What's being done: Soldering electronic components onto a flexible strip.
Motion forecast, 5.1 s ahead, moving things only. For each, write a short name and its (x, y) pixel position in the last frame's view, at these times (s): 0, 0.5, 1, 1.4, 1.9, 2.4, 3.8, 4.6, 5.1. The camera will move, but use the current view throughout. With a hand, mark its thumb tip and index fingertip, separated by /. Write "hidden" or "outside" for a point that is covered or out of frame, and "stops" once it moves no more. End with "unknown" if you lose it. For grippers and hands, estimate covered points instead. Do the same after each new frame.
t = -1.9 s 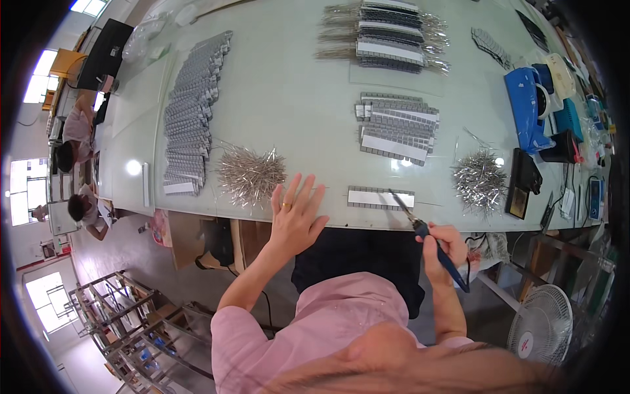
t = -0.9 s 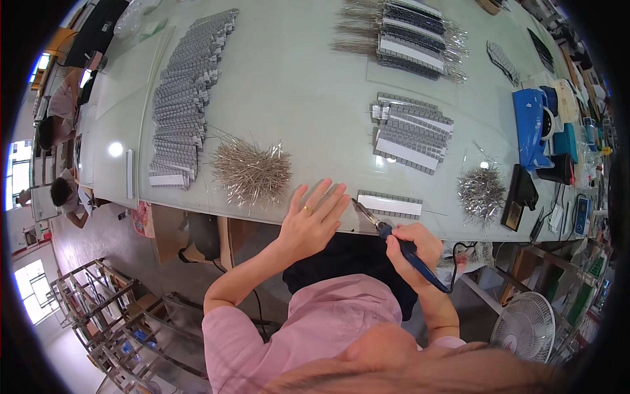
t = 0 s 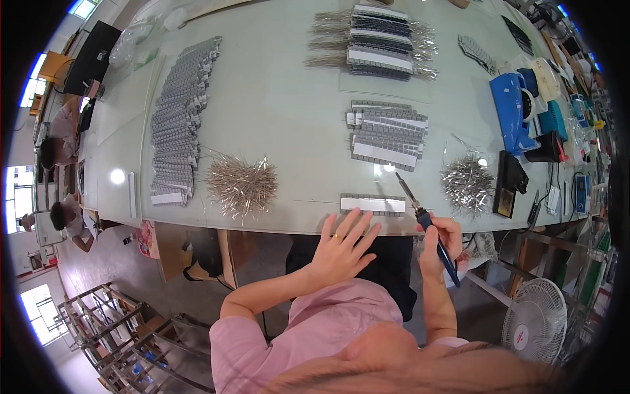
blue-handled soldering iron: (424, 219) (390, 227) (374, 226) (373, 225) (451, 207) (446, 205) (452, 200) (457, 199) (469, 193)
gray strip with white band: (373, 205) (373, 205) (373, 205) (373, 205) (373, 205) (372, 208) (383, 59) stops
gray strip with white band: (385, 155) (385, 155) (385, 155) (385, 155) (385, 155) (385, 155) (385, 155) (378, 177) (367, 200)
left hand: (370, 255)/(377, 226) (341, 237)/(340, 214) (340, 238)/(342, 215) (340, 236)/(343, 214) (339, 234)/(342, 214) (372, 238)/(376, 207) (372, 61)/(382, 48) (368, 185)/(371, 166) (434, 222)/(452, 192)
right hand: (427, 225)/(433, 221) (395, 232)/(400, 229) (379, 232)/(385, 227) (378, 233)/(384, 227) (457, 211)/(458, 207) (450, 210)/(454, 207) (458, 204)/(459, 202) (460, 204)/(463, 203) (472, 200)/(473, 197)

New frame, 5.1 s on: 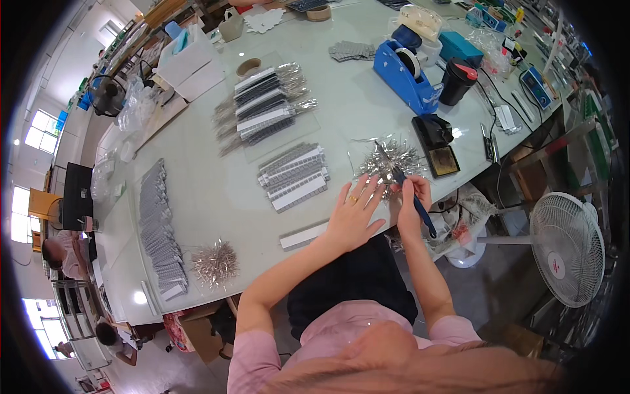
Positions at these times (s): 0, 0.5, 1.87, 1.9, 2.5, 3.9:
blue-handled soldering iron: (400, 177) (400, 176) (370, 246) (371, 247) (390, 235) (316, 258)
left hand: (382, 220)/(381, 187) (346, 251)/(356, 221) (321, 267)/(322, 243) (321, 267)/(322, 243) (259, 269)/(239, 250) (292, 273)/(278, 254)
right hand: (405, 181)/(407, 177) (404, 180)/(405, 174) (375, 252)/(379, 247) (375, 253)/(379, 247) (399, 238)/(399, 233) (323, 259)/(324, 255)

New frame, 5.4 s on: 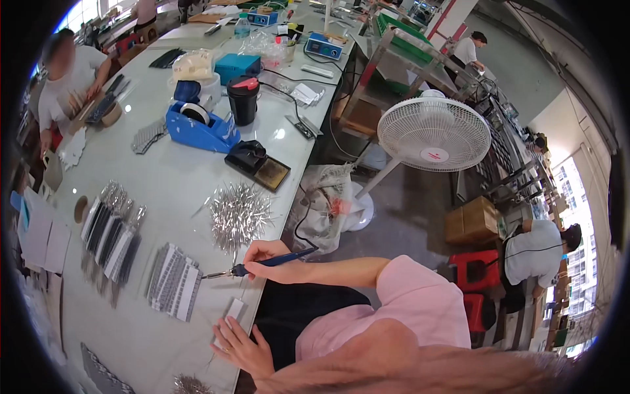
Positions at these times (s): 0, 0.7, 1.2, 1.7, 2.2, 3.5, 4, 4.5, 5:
blue-handled soldering iron: (241, 270) (245, 234) (241, 241) (241, 244) (239, 243) (242, 238) (245, 242) (243, 243) (273, 269)
gray strip with white band: (229, 321) (157, 281) (118, 251) stops
gray strip with white band: (187, 294) (187, 294) (187, 294) (187, 294) (187, 294) (221, 314) (226, 319) stops
left hand: (250, 327)/(228, 317) (184, 305)/(178, 292) (121, 251)/(114, 241) (126, 269)/(101, 270) (161, 285)/(141, 278) (231, 323)/(211, 317) (271, 295)/(249, 281) (258, 319)/(235, 306) (258, 322)/(234, 309)
right hand: (247, 268)/(248, 266) (250, 230)/(250, 230) (246, 238)/(246, 235) (246, 241)/(245, 238) (245, 241)/(244, 237) (249, 236)/(246, 231) (252, 241)/(249, 235) (250, 241)/(247, 236) (277, 266)/(277, 263)

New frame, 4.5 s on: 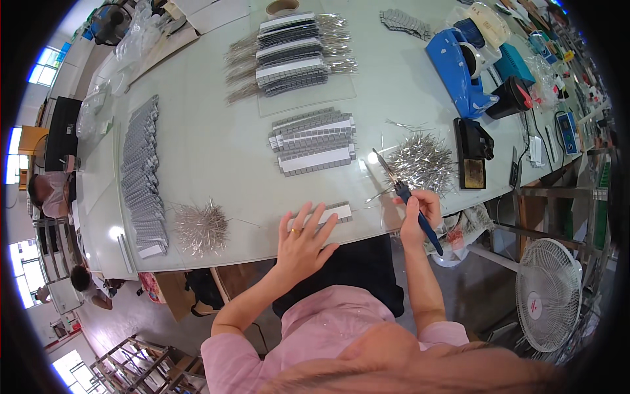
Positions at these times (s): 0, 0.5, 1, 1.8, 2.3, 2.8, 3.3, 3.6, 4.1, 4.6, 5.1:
blue-handled soldering iron: (404, 192) (396, 234) (392, 238) (385, 244) (405, 232) (383, 229) (335, 247) (325, 246) (316, 248) (311, 246) (314, 235)
right hand: (410, 198)/(412, 192) (401, 237)/(404, 235) (398, 237)/(400, 237) (385, 248)/(394, 246) (412, 237)/(415, 231) (391, 236)/(394, 229) (343, 250)/(346, 244) (330, 250)/(335, 246) (319, 254)/(321, 249) (316, 249)/(320, 248) (318, 238)/(324, 234)

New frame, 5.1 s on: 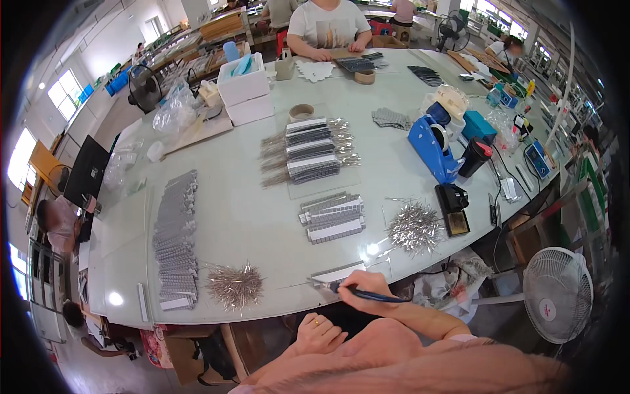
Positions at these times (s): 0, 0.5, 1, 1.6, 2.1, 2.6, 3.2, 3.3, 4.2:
blue-handled soldering iron: (338, 288) (417, 243) (408, 247) (405, 248) (403, 246) (402, 248) (405, 253) (407, 250) (424, 240)
gray strip with white band: (339, 274) (339, 276) (339, 277) (338, 278) (337, 277) (334, 277) (333, 289) (335, 292) (316, 162)
left hand: (343, 335)/(333, 338) (354, 303)/(348, 283) (351, 303)/(344, 283) (346, 301)/(342, 279) (353, 300)/(344, 276) (350, 298)/(341, 274) (343, 303)/(342, 286) (341, 302)/(344, 289) (315, 172)/(321, 159)
right hand: (341, 290)/(346, 286) (413, 251)/(414, 249) (401, 257)/(405, 253) (399, 260)/(402, 255) (396, 259)/(399, 254) (397, 259)/(399, 257) (399, 263)/(403, 258) (403, 261)/(406, 258) (419, 249)/(422, 246)

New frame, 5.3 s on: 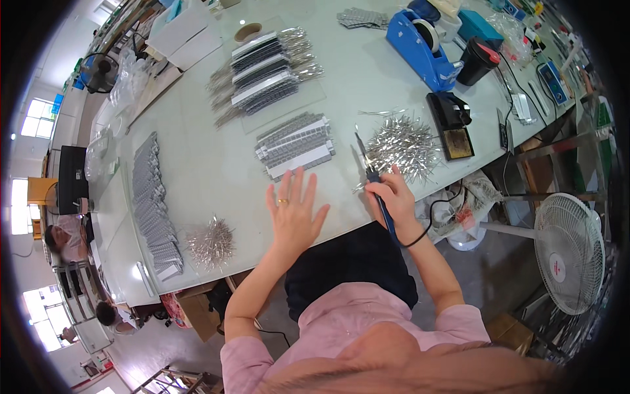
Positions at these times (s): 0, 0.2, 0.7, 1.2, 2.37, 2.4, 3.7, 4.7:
blue-handled soldering iron: (373, 176) (377, 186) (379, 183) (379, 187) (371, 189) (375, 187) (368, 192) (383, 225)
gray strip with white band: (300, 162) (302, 161) (299, 165) (304, 181) (306, 208) (305, 207) (306, 208) (310, 212)
left hand: (326, 208)/(314, 177) (312, 198)/(301, 169) (309, 185)/(303, 158) (314, 218)/(308, 188) (340, 237)/(334, 210) (342, 237)/(335, 209) (320, 235)/(316, 206) (333, 242)/(326, 213)
right hand: (369, 192)/(369, 186) (369, 200)/(369, 194) (372, 196)/(371, 192) (372, 200)/(371, 195) (366, 205)/(367, 198) (368, 202)/(370, 196) (361, 207)/(359, 202) (388, 237)/(389, 226)

